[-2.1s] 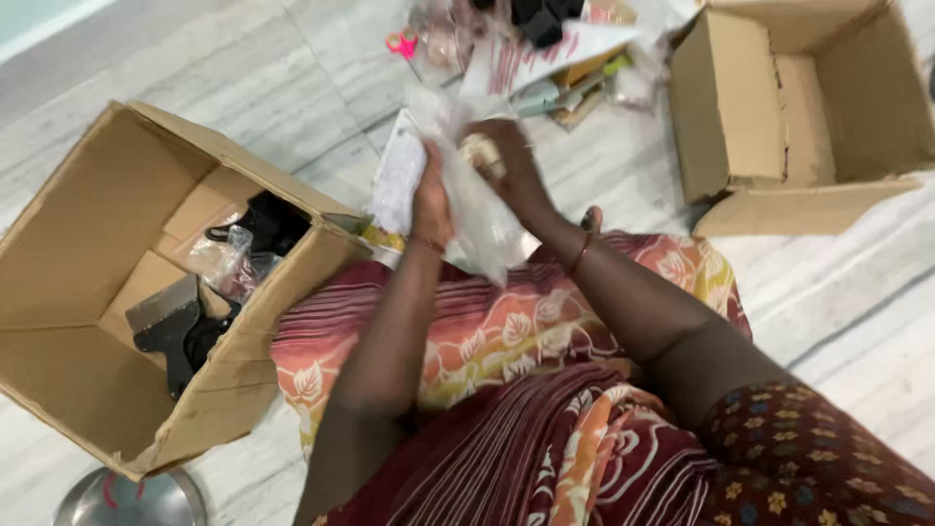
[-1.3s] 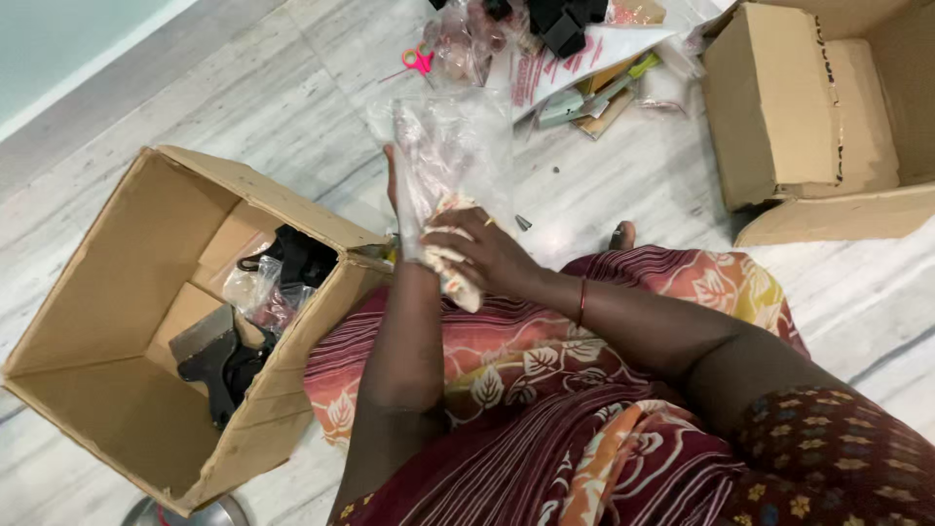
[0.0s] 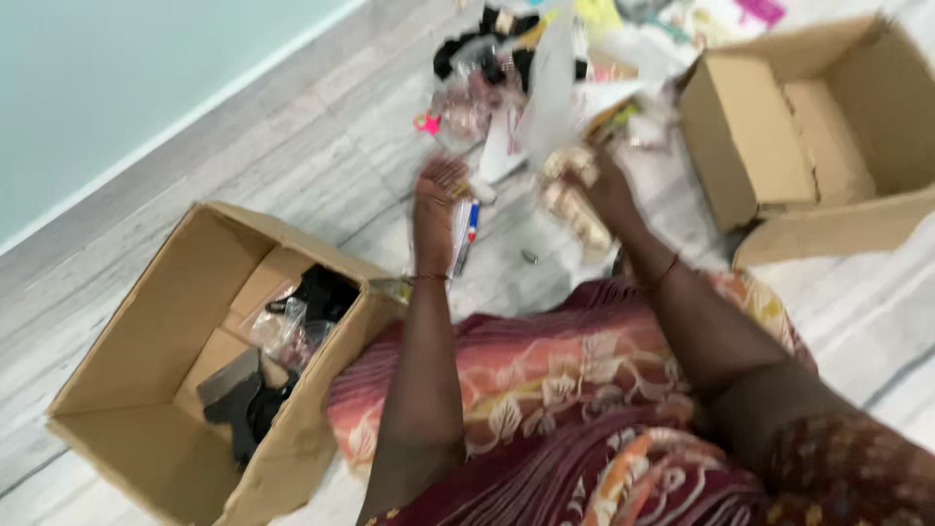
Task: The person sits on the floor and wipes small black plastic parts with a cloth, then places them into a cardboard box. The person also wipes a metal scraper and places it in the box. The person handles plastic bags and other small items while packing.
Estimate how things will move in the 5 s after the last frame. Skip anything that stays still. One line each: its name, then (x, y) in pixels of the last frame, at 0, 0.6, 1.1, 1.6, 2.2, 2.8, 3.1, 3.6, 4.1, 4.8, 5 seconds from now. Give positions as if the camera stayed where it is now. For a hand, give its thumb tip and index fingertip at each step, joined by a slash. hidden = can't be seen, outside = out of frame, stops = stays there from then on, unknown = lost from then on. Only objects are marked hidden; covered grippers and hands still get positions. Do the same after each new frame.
cream patterned cloth: (574, 197) (643, 163) (489, 224) (479, 231) (602, 143) (521, 200) (494, 238) (493, 279) (573, 205) (585, 176) (586, 166)
clear plastic bag: (549, 91) (504, 165) hidden hidden hidden hidden hidden hidden (280, 330) (295, 327) (295, 327)
white thread spool: (482, 190) (482, 190) (482, 190) (482, 190) (482, 190) (482, 190) (482, 190) (482, 190) (482, 190) (476, 185) (510, 196)
left hand: (420, 173)/(438, 150) (448, 182)/(501, 153) unknown
right hand: (561, 181)/(565, 151) (590, 172)/(581, 127) (481, 266)/(475, 210) (479, 261)/(467, 225) (593, 145)/(603, 99) (521, 208)/(503, 169) (490, 266)/(465, 237) (490, 274)/(469, 253) (564, 186)/(560, 158) (582, 149)/(582, 123) (587, 140)/(588, 118)

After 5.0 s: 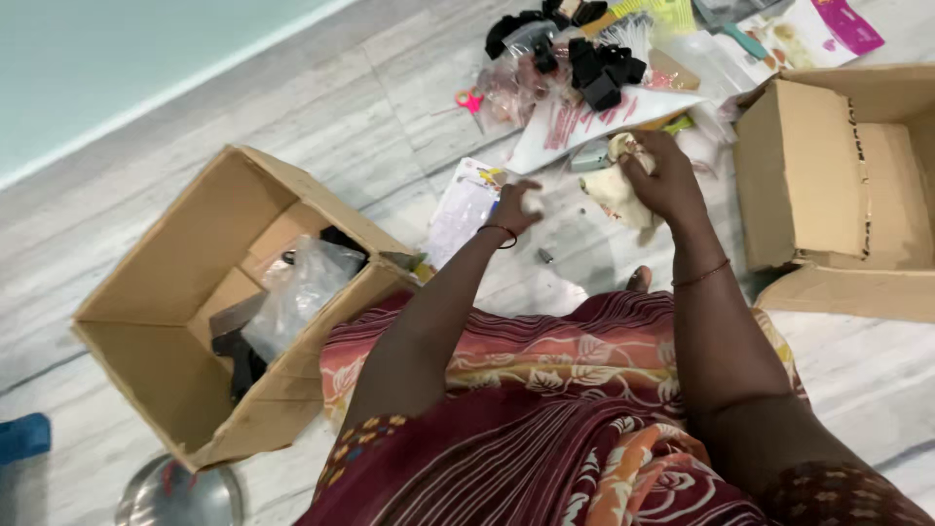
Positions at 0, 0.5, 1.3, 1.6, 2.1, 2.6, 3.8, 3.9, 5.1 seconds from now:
cream patterned cloth: (619, 187) (597, 189) (703, 205) (705, 205) (732, 222) (560, 270) (552, 276) (542, 270) (560, 270)
white thread spool: (532, 202) (492, 212) (479, 225) (488, 223) (489, 226) (507, 244) (530, 248) (533, 228) (505, 238)
left hand: (539, 214)/(538, 189) (479, 215)/(489, 192) (466, 224)/(475, 207) (474, 224)/(480, 207) (474, 225)/(477, 209) (497, 229)/(506, 222) (538, 266)/(529, 236) (533, 254)/(518, 224) (515, 246)/(506, 229)
right hand: (627, 159)/(633, 134) (591, 185)/(589, 172) (767, 154)/(771, 128) (784, 150)/(778, 144) (755, 193)/(780, 137) (519, 264)/(510, 232) (558, 212)/(556, 208) (557, 212)/(572, 191) (514, 266)/(521, 232)

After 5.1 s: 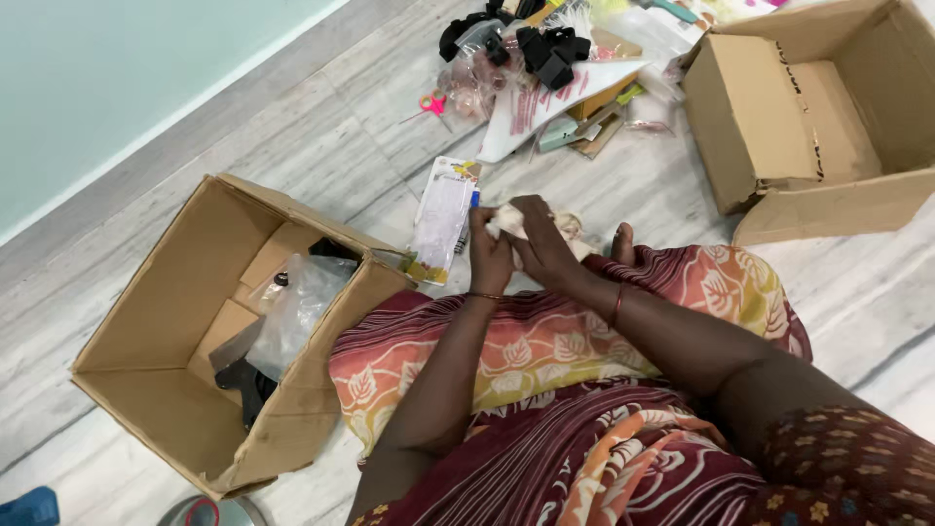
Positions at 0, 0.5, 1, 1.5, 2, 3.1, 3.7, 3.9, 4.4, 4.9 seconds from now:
cream patterned cloth: (552, 231) (542, 258) (546, 258) (509, 252) (561, 271) (632, 157) (615, 162) (603, 172) (584, 202) (536, 227)
white thread spool: (498, 224) (514, 229) (510, 227) (506, 225) hidden (275, 233) (302, 263) stops
small silver metal tool: (463, 237) (463, 237) (463, 237) (463, 237) (463, 237) (463, 237) (468, 228) (469, 226) (472, 221) (502, 219)
left hand: (508, 223)/(498, 208) (528, 229)/(519, 219) (530, 233)/(521, 221) (490, 206)/(503, 210) (552, 232)/(538, 224) (256, 233)/(248, 234) (482, 239)/(468, 221) (481, 246)/(471, 222) (489, 222)/(482, 216) (513, 222)/(507, 210)
right hand: (511, 235)/(511, 203) (528, 208)/(519, 200) (530, 207)/(516, 207) (517, 249)/(507, 218) (532, 212)/(524, 212) (734, 75)/(698, 64) (644, 115)/(630, 114) (614, 133)/(607, 125) (599, 154)/(591, 153) (538, 196)/(540, 185)

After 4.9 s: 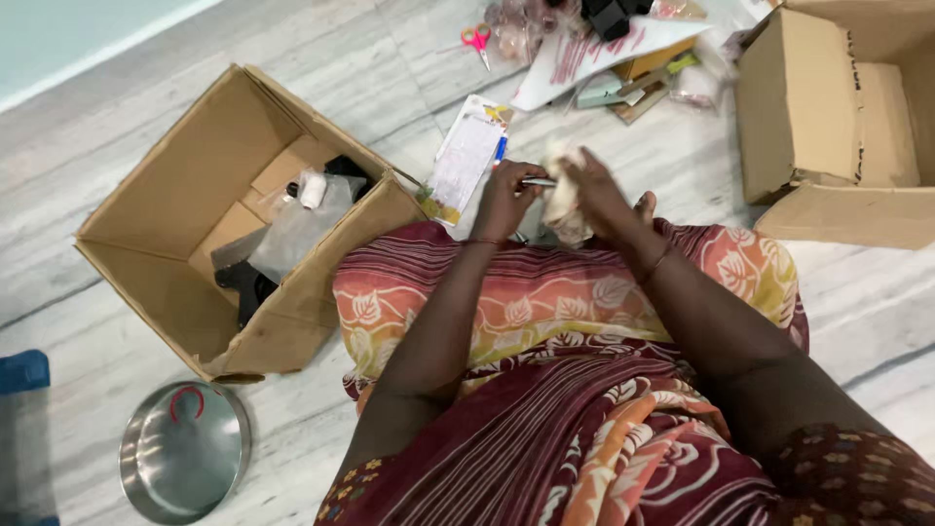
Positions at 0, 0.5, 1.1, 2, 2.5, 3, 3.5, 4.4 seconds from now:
cream patterned cloth: (564, 197) (547, 190) (566, 211) (596, 156) (555, 181) (542, 190) (578, 191) (588, 209)
small silver metal tool: (536, 181) (530, 173) (550, 171) (533, 151) (539, 165) (538, 154) (537, 143) hidden
left hand: (541, 188)/(539, 174) (541, 175)/(539, 163) (557, 185)/(551, 164) (526, 155)/(528, 138) (545, 175)/(542, 160) (536, 172)/(535, 161) (527, 147)/(527, 128) (573, 191)/(575, 178)
right hand: (574, 165)/(576, 153) (552, 181)/(555, 158) (572, 162)/(552, 166) (629, 134)/(615, 98) (566, 154)/(567, 146) (549, 167)/(555, 149) (595, 144)/(582, 141) (582, 152)/(562, 162)

